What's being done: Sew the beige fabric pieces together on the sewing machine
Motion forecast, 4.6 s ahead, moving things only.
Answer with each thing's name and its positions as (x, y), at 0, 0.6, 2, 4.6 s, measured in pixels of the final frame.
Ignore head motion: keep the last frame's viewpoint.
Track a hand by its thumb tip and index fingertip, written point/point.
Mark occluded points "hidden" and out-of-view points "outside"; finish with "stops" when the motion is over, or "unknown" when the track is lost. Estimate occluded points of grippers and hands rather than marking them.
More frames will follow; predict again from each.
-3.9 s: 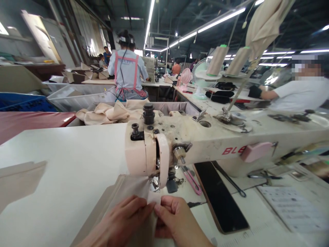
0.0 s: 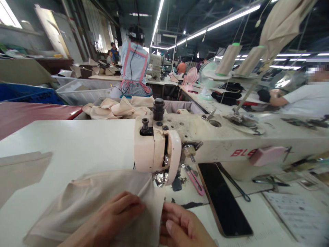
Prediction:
beige fabric piece with stitched hem: (98, 202) (104, 197) (105, 196) (88, 212)
left hand: (129, 219)/(146, 212) (155, 193)/(158, 194) (156, 187)/(157, 187) unknown
right hand: (163, 221)/(151, 208) (159, 204)/(156, 203) (159, 195)/(162, 206) (159, 246)/(152, 228)

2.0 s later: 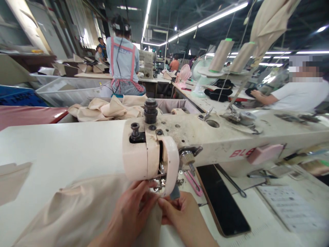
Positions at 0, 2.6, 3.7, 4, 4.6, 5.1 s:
beige fabric piece with stitched hem: (95, 209) (74, 233) (81, 217) (85, 199) (87, 200) (82, 205)
right hand: (156, 202)/(160, 213) outside/(150, 240) (159, 233)/(150, 222) (167, 214)/(148, 201) (169, 221)/(153, 204) (168, 222)/(152, 204)

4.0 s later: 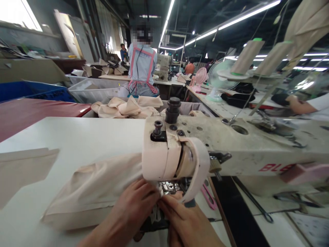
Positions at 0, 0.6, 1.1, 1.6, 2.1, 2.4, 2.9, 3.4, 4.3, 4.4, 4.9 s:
left hand: (156, 197)/(160, 202) (154, 197)/(157, 203) (154, 197)/(160, 205) (154, 195)/(159, 202) (154, 195)/(159, 201) (156, 192)/(158, 201) (154, 192)/(157, 199) (154, 194)/(158, 202) (151, 193)/(156, 200) (152, 192)/(156, 199) (150, 190)/(153, 199)
right hand: (176, 222)/(157, 204) (178, 230)/(162, 208) (177, 231)/(161, 207) (182, 228)/(165, 209) (181, 224)/(162, 199) (184, 224)/(163, 200) (185, 222)/(167, 206) (185, 221)/(163, 196) (180, 216)/(162, 196) (181, 216)/(163, 197) (178, 215)/(162, 196)

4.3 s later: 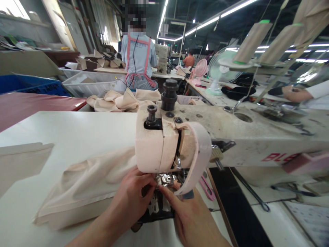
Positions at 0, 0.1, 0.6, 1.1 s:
left hand: (149, 185)/(154, 192) (150, 185)/(154, 191) (148, 182)/(151, 191) (152, 172)/(154, 176)
right hand: (179, 207)/(160, 188) (179, 207)/(161, 189) (176, 206)/(161, 188) (179, 206)/(164, 193)

